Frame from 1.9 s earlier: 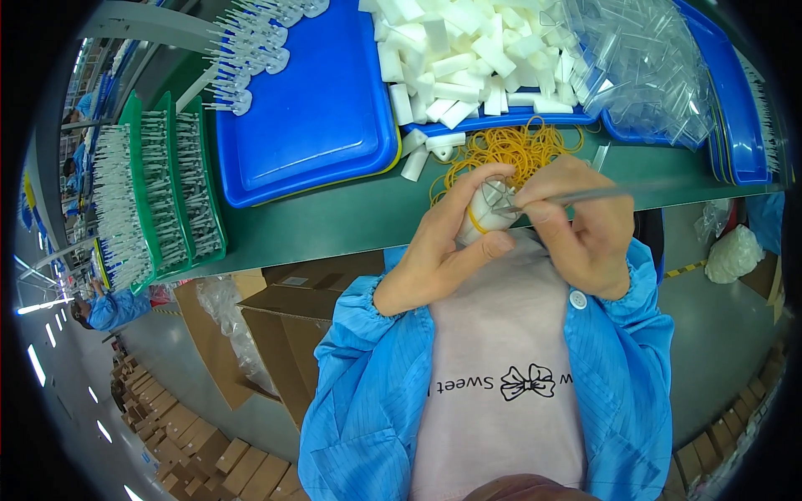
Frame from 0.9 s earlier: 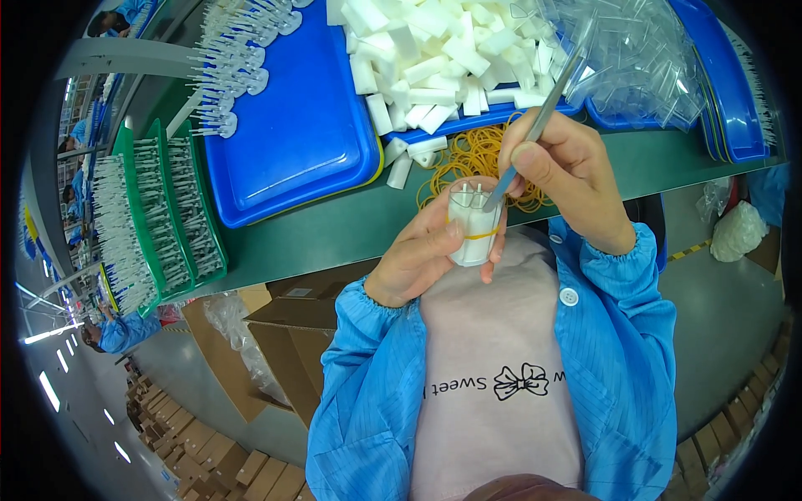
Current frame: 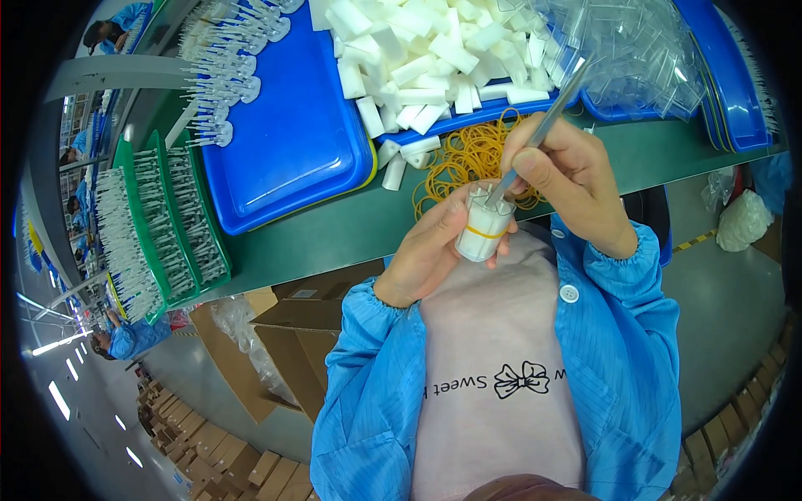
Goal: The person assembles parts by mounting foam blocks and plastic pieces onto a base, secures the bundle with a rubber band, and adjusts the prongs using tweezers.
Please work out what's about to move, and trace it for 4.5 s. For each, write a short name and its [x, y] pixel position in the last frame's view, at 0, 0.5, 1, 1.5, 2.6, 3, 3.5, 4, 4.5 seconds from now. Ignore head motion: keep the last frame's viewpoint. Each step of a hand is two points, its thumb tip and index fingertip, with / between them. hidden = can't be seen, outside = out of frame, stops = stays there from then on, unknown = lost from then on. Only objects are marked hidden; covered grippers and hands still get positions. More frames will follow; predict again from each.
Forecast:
rubber-banded foam and plastic bundle: [484, 227] [479, 225] [481, 219] [477, 219] [471, 229] [464, 232] [487, 233] [493, 247] [493, 253]
metal tweezers: [539, 135] [553, 153] [543, 133] [574, 122] [551, 127] [562, 134] [596, 155] [532, 154] [558, 151]
left hand: [455, 198]/[505, 189] [454, 199]/[499, 186] [449, 186]/[500, 180] [439, 174]/[493, 173] [437, 178]/[502, 196] [421, 174]/[497, 202] [453, 169]/[524, 191] [464, 177]/[529, 219] [469, 181]/[535, 234]
right hand: [527, 155]/[512, 167] [506, 184]/[501, 182] [524, 157]/[511, 161] [557, 136]/[537, 136] [527, 152]/[514, 154] [546, 151]/[530, 156] [577, 167]/[557, 162] [528, 165]/[516, 187] [540, 178]/[524, 186]

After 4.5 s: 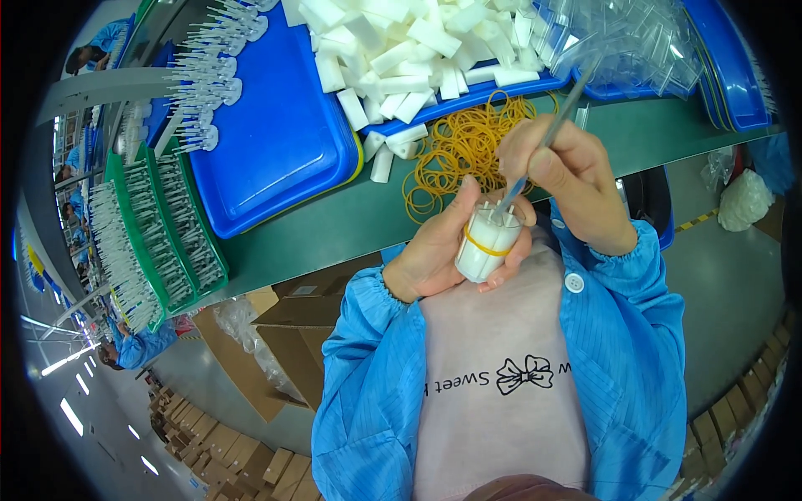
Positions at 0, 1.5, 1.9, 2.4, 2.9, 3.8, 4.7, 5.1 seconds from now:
rubber-banded foam and plastic bundle: [486, 244] [483, 203] [493, 191] [503, 182] [477, 174] hidden hidden hidden
metal tweezers: [550, 134] [653, 137] stops
left hand: [458, 169]/[530, 222] [503, 235]/[479, 148] [487, 246]/[428, 144] [490, 223]/[448, 147] [489, 243]/[422, 138] [299, 191]/[263, 171] [292, 161]/[294, 153] [327, 132]/[329, 130]
right hand: [531, 164]/[514, 173] [544, 255]/[533, 144] [508, 231]/[513, 169] [502, 237]/[516, 154] [510, 254]/[503, 117] unknown

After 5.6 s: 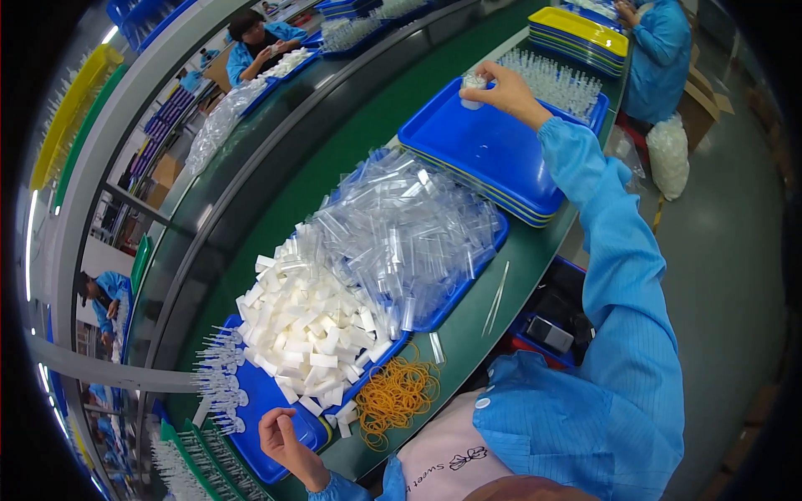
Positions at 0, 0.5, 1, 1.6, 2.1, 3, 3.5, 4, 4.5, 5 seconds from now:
round plastic base with prongs: hidden hidden hidden [229, 386] [259, 425] [330, 455] [374, 452] [380, 454] [380, 461] [371, 440]
white foam block: hidden hidden hidden hidden hidden [288, 380] [376, 387] [375, 411] [376, 426] [369, 420]
left hand: [282, 414]/[285, 413] [281, 423]/[281, 419] [258, 408]/[241, 394] [240, 393]/[227, 383] [268, 428]/[259, 425] [333, 462]/[324, 454] [376, 458]/[368, 446] [382, 460]/[370, 449] [385, 466]/[372, 457] [375, 446]/[361, 434]
right hand: [463, 96]/[476, 78] [461, 89]/[479, 75] [436, 82]/[428, 72] unknown

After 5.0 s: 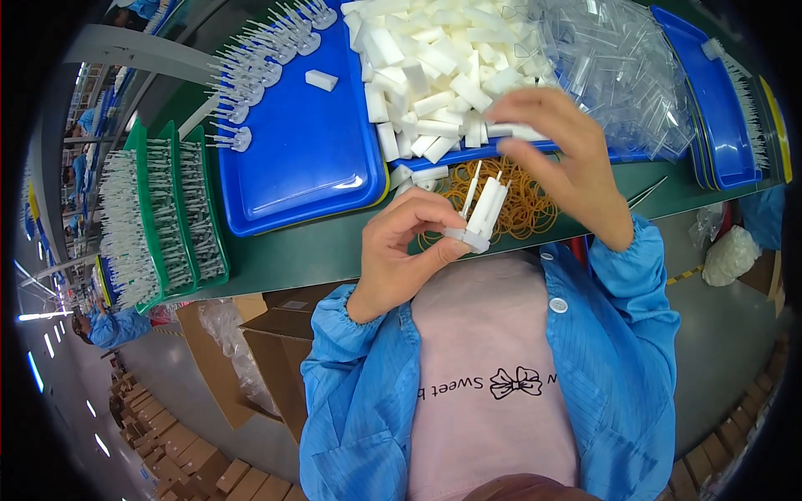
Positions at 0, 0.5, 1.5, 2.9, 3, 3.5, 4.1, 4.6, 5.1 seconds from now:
round plastic base with prongs: [469, 237] [462, 236] [475, 242] [463, 234] [457, 224] [457, 227] [470, 246] [470, 239] [461, 227]
white foam block: [487, 208] [486, 209] [499, 226] hidden hidden hidden hidden hidden hidden
white foam block: hidden [516, 109] [529, 165] [490, 212] [468, 191] [480, 197] [498, 223] hidden hidden
white foam block: hidden hidden hidden hidden hidden [515, 106] [509, 172] [507, 195] [478, 197]
left hand: [466, 248]/[461, 222] [457, 248]/[462, 229] [452, 266]/[481, 250] [458, 237]/[441, 198] [451, 234]/[434, 198] [444, 233]/[430, 205] [448, 249]/[458, 247] [451, 244]/[468, 236] [452, 231]/[449, 207]
right hand: [508, 147]/[500, 120] [533, 101]/[521, 86] [541, 141]/[529, 137] [514, 191]/[507, 176] [521, 133]/[518, 112] [547, 109]/[532, 91] [531, 162]/[504, 146] [530, 168]/[514, 158] [502, 148]/[487, 117]

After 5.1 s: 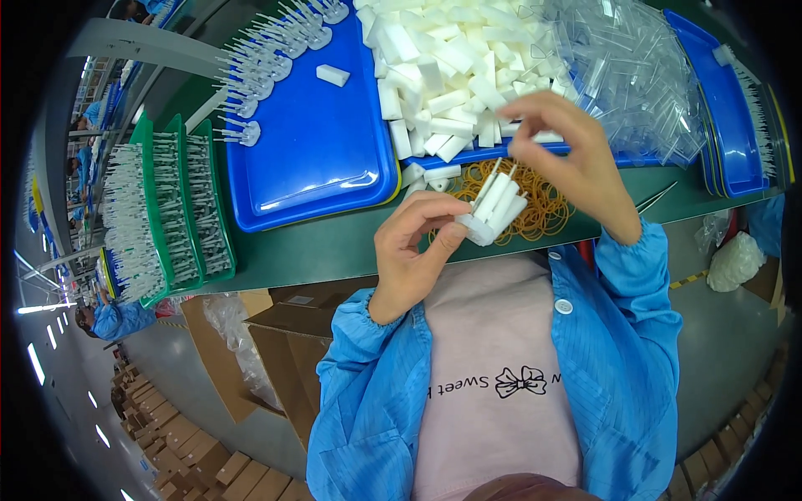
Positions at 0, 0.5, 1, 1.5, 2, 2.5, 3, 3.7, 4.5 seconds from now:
round plastic base with prongs: [475, 228] [463, 232] [467, 244] [467, 251] [478, 252] [481, 252] [477, 251] [467, 257] [451, 235]
white foam block: hidden [499, 124] [499, 149] [509, 178] [525, 186] [523, 185] [513, 195] [490, 231] hidden
left hand: [465, 232]/[463, 207] [447, 227]/[447, 211] [453, 244]/[458, 228] [451, 260]/[468, 245] [456, 270]/[482, 258] [461, 274]/[483, 258] [465, 273]/[484, 258] [463, 264]/[476, 257] [448, 248]/[448, 229]
right hand: [519, 150]/[505, 118] [519, 129]/[514, 109] [519, 150]/[504, 131] [528, 180]/[512, 157] [544, 170]/[525, 162] [536, 181]/[539, 171] [528, 188]/[533, 173] [502, 214]/[498, 213] [468, 88]/[449, 88]

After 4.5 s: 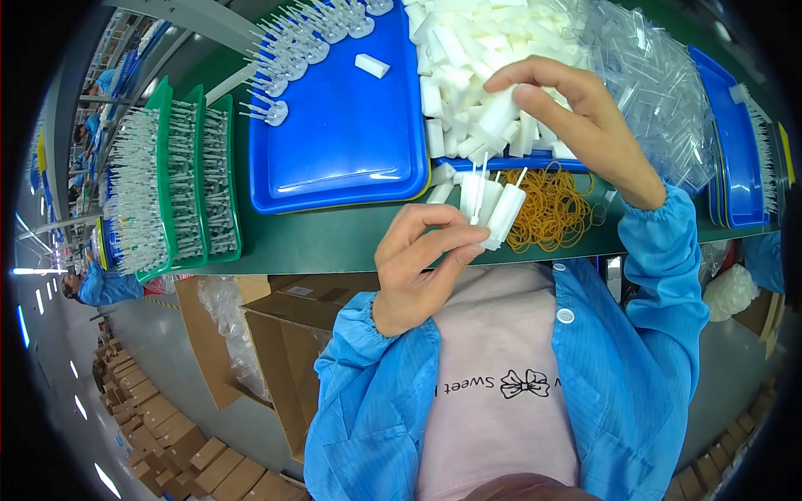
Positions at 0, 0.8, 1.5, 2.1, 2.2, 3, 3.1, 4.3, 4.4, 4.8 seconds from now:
round plastic base with prongs: [480, 237] [499, 251] [496, 261] [496, 227] [496, 224] [521, 283] [521, 289] [558, 230] [557, 227] [554, 234]
white foam block: [497, 114] [519, 207] [503, 243] hidden hidden hidden hidden hidden hidden hidden
left hand: [475, 249]/[480, 231] [486, 273]/[510, 258] [485, 278]/[494, 266] [499, 243]/[459, 167] [494, 236]/[459, 172] [502, 306]/[518, 262] [497, 313]/[517, 274] [531, 245]/[496, 153] [527, 234]/[493, 153] [520, 252]/[530, 218]
right hand: [518, 98]/[497, 95] [511, 181]/[549, 181] [500, 234]/[526, 215] [509, 199]/[508, 156] [511, 188]/[510, 131] [549, 259]/[541, 223] [555, 293]/[547, 268] [559, 244]/[560, 212] [559, 242]/[561, 210] [556, 250]/[555, 210]

